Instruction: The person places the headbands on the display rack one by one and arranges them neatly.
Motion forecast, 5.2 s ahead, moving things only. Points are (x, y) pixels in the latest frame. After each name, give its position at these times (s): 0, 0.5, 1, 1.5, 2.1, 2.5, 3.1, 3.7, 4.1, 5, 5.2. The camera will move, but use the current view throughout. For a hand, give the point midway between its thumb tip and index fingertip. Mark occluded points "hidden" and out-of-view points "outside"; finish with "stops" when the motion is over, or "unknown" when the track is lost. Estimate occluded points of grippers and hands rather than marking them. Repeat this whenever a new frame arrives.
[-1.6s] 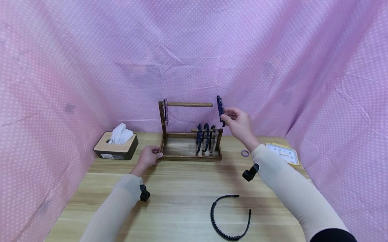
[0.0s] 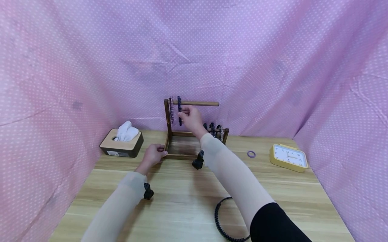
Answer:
black toothed headband: (225, 235) (225, 235) (225, 235) (225, 235) (225, 235) (225, 235) (225, 235) (225, 235) (225, 235) (228, 233) (228, 226)
right hand: (177, 111) (176, 110) (177, 112) (189, 116) (227, 158) (240, 188) (238, 226) (234, 239) (232, 241) (227, 241) (227, 235)

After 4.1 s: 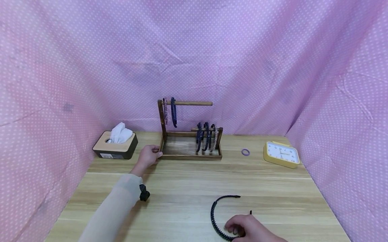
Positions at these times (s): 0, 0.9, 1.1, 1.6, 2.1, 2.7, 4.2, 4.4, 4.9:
black toothed headband: (221, 235) (223, 230) (223, 223) (232, 194) (239, 169) (242, 123) (192, 104) (188, 108) (183, 110)
right hand: (227, 239) (223, 239) (223, 232) (231, 203) (241, 175) (243, 132) (190, 107) (186, 109) (180, 112)

